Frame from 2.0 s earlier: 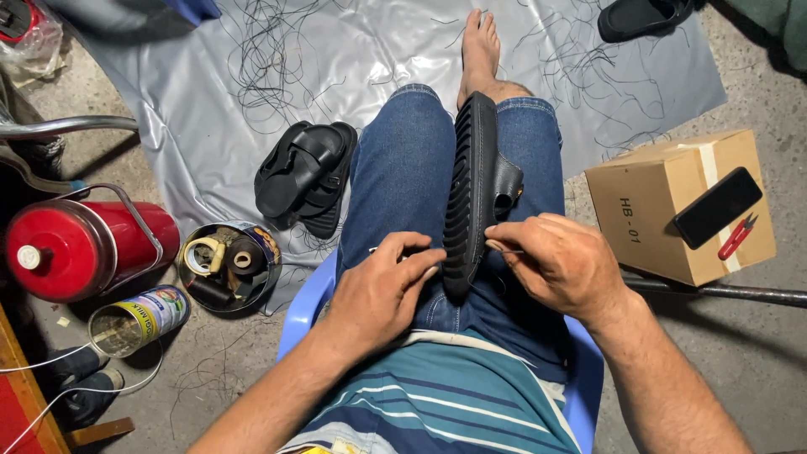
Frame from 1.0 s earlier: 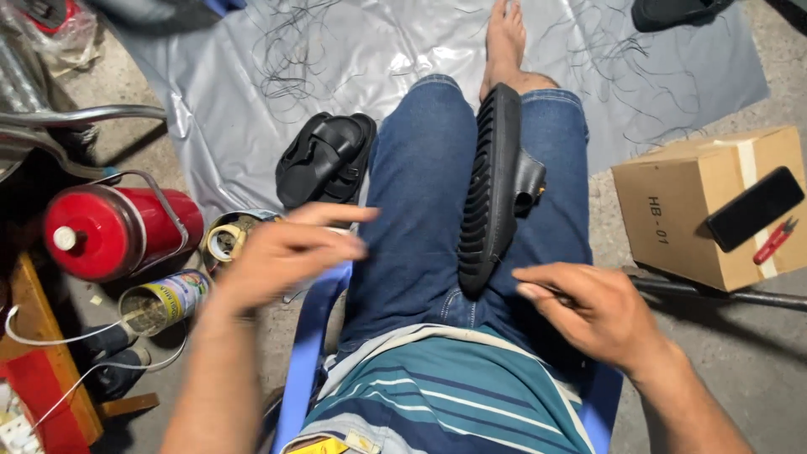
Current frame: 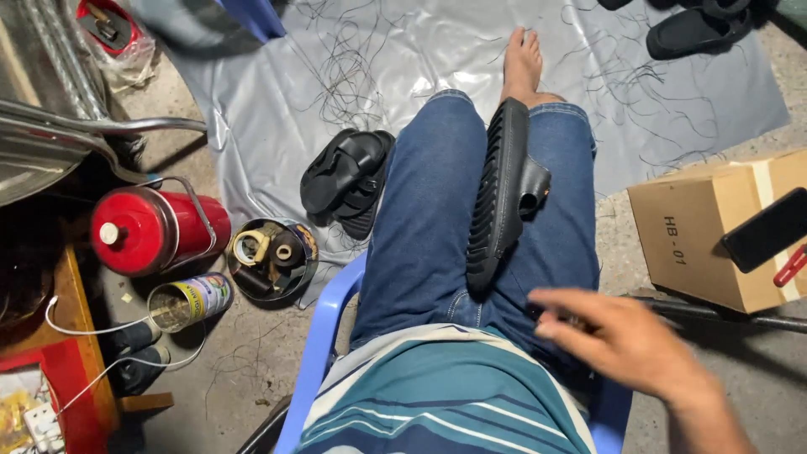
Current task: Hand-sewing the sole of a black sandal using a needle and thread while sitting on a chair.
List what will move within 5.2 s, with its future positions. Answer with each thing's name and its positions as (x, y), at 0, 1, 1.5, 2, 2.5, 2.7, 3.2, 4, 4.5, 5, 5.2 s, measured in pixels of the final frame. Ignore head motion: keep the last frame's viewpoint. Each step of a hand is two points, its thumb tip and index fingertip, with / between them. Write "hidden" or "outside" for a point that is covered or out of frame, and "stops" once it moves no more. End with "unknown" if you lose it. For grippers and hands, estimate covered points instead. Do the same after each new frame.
black sandal with ribbed sole: (503, 195) (507, 180) (504, 181) (503, 170) (504, 180) (505, 189) (506, 187) (506, 181) (497, 187) stops
sewing awl needle: (561, 319) hidden hidden hidden hidden (483, 256) (490, 261) (502, 270) (518, 265) (535, 259) (538, 259)
black sewing thread: hidden hidden hidden hidden hidden (470, 251) (480, 259) (495, 272) (552, 277) (508, 263) (490, 258)
left hand: (111, 222)/(158, 182) (490, 267)/(476, 246) (489, 266)/(480, 248) (489, 264)/(484, 246) (463, 281)/(470, 281) (466, 261)/(472, 241) (476, 260)/(506, 238) (481, 289)/(489, 279) (463, 281)/(478, 266) (422, 318)/(447, 325) (476, 300)/(478, 238)
right hand: (552, 327)/(536, 298) (547, 267)/(504, 238) (530, 284)/(505, 241) (520, 256)/(504, 238) (531, 281)/(504, 256) (530, 280)/(504, 255) (604, 306)/(559, 251) (508, 284)/(509, 276) (636, 264)/(632, 215) (511, 252)/(505, 242) (513, 248)/(507, 241)

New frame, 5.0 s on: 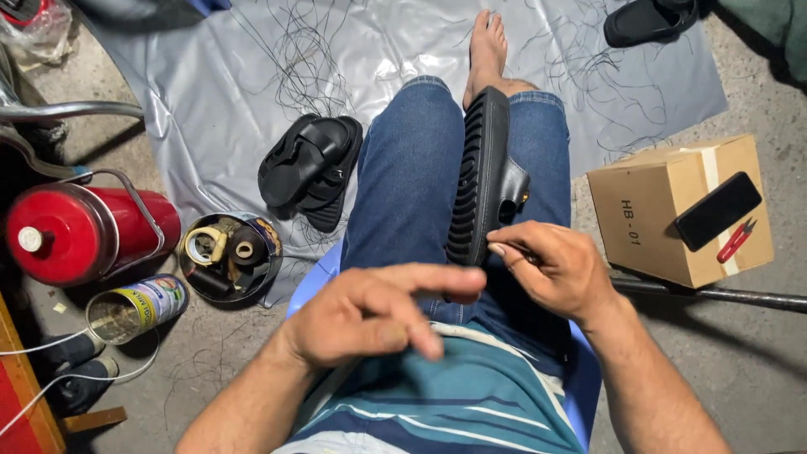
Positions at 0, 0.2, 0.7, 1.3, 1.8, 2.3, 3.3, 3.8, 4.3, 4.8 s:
sewing awl needle: (520, 256) (523, 256) hidden hidden (485, 251) (472, 240) (532, 263) (491, 263) (496, 259) (501, 254)
black sewing thread: (491, 259) (473, 255) (426, 242) hidden hidden hidden (506, 250) (485, 266) (528, 265) hidden
left hand: (421, 332)/(446, 337) (465, 301)/(464, 237) (365, 210)/(364, 221) (475, 274)/(463, 248) (473, 271)/(474, 252) (430, 271)/(438, 265) (488, 257)/(497, 245) (474, 276)/(477, 264) (450, 272)/(464, 251) (429, 322)/(463, 335)
right hand: (496, 249)/(489, 239) (498, 245)/(492, 239) (531, 273)/(509, 233) (528, 267)/(489, 240) (512, 259)/(490, 239) (504, 262)/(492, 239) (547, 286)/(518, 233) (493, 274)/(503, 260) (740, 194)/(751, 168) (496, 243)/(492, 232)

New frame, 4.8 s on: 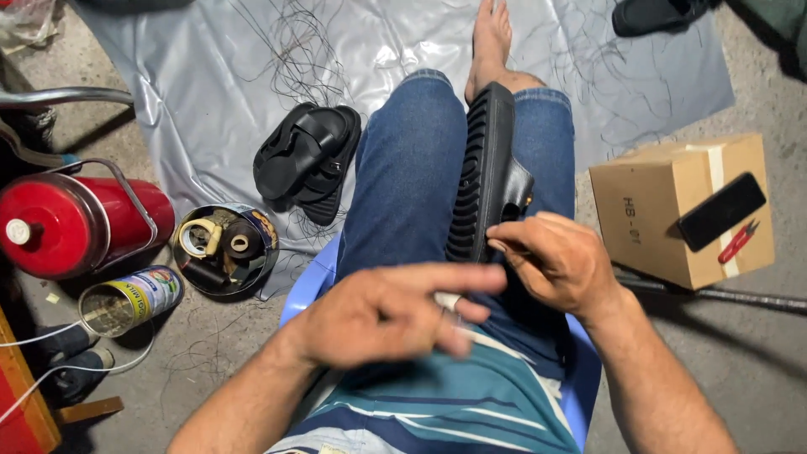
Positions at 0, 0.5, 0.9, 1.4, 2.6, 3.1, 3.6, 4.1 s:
sewing awl needle: (502, 257) (508, 252) (493, 243) hidden (478, 238) (474, 243) (470, 248) hidden
left hand: (426, 338)/(461, 349) (444, 267)/(465, 236) (468, 274)/(462, 242) (473, 267)/(467, 245) (472, 270)/(474, 243) (469, 267)/(473, 245) (460, 283)/(469, 261) (454, 278)/(472, 269)
right hand: (496, 247)/(493, 235) (509, 259)/(502, 240) (541, 266)/(498, 233) (531, 269)/(489, 234) (517, 255)/(497, 232) (516, 247)/(494, 231) (502, 274)/(491, 249) (514, 283)/(484, 252)

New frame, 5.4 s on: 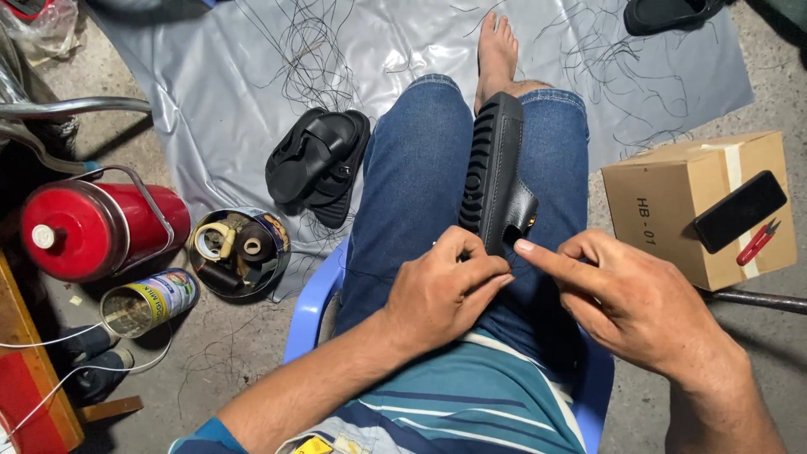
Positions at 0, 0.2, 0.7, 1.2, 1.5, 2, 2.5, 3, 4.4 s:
sewing awl needle: hidden (532, 292) (501, 282) hidden hidden hidden (516, 270) (492, 257) (473, 252)
left hand: (507, 279)/(507, 266) (483, 266)/(488, 257) (476, 294)/(481, 286) (458, 299)/(465, 293) (454, 289)/(467, 266) (431, 349)/(449, 325) (436, 270)/(458, 250) (476, 290)/(465, 257) (448, 290)/(454, 276)
right hand: (571, 290)/(522, 243) (525, 305)/(517, 234) (506, 287)/(505, 277) unknown

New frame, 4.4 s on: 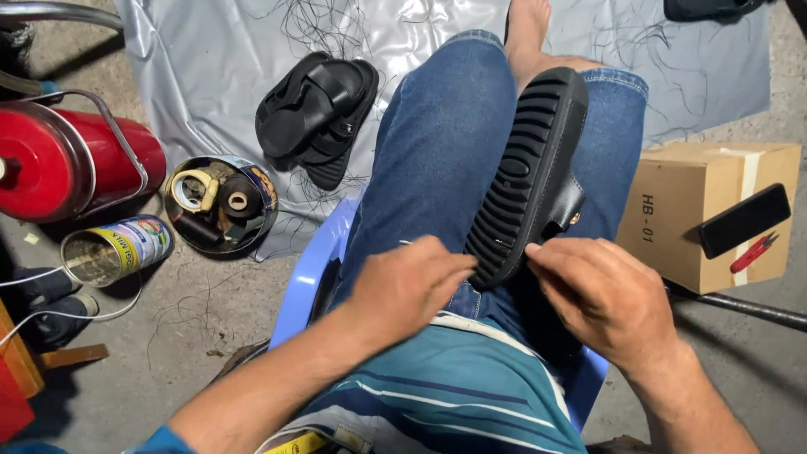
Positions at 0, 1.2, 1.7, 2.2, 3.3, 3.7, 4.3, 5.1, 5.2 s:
black sandal with ribbed sole: (532, 177) (535, 180) (547, 184) (545, 184) (542, 193) (541, 193) (542, 190) (542, 182) (543, 183)
sewing awl needle: (502, 245) hidden (569, 299) (521, 277) (556, 270) (570, 267) (576, 286) hidden hidden
left hand: (466, 281)/(474, 267) (509, 288)/(516, 240) (510, 296)/(520, 235) (492, 296)/(504, 287) (438, 346)/(465, 356) (409, 263)/(448, 249) (420, 233)/(442, 225) (508, 283)/(504, 257) (508, 282)/(505, 258)
right hand: (534, 273)/(530, 254) (599, 332)/(565, 265) (535, 296)/(525, 288) (526, 293)/(527, 278) (535, 251)/(534, 244) (540, 245)/(537, 235) (553, 288)/(548, 261) (572, 282)/(529, 247) (569, 283)/(530, 246)

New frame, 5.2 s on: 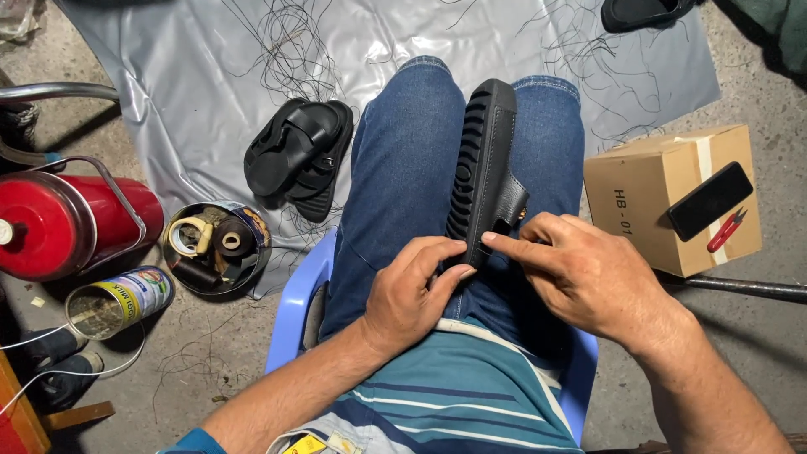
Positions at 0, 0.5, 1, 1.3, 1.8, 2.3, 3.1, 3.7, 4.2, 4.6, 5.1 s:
black sandal with ribbed sole: (487, 177) (485, 173) (480, 177) (483, 175) (490, 168) (487, 174) (483, 180) (479, 180) (470, 173) (478, 179) (484, 182)
sewing awl needle: hidden hidden (468, 236) (468, 236) (487, 254) (507, 274) (514, 268) (519, 264) (509, 258) (512, 243) (520, 248)
black sewing thread: hidden hidden hidden (454, 231) (467, 244) (479, 257) hidden hidden hidden hidden hidden
left hand: (469, 269)/(462, 247) (469, 269)/(473, 251) (413, 266)/(421, 263) (456, 243)/(463, 228) (485, 268)/(495, 218) (468, 249)/(471, 240) (435, 258)/(446, 224) (434, 270)/(464, 248) (422, 261)/(445, 248) (343, 224)/(390, 227) (441, 257)/(462, 229)
right hand: (528, 265)/(487, 236) (514, 260)/(489, 237) (507, 259)/(489, 237) (515, 264)/(490, 239) (585, 280)/(538, 230) (499, 264)/(488, 260) (511, 260)/(518, 227) (498, 256)/(500, 249) (486, 251)/(487, 242) (488, 242)/(489, 234) (493, 239)/(491, 233)

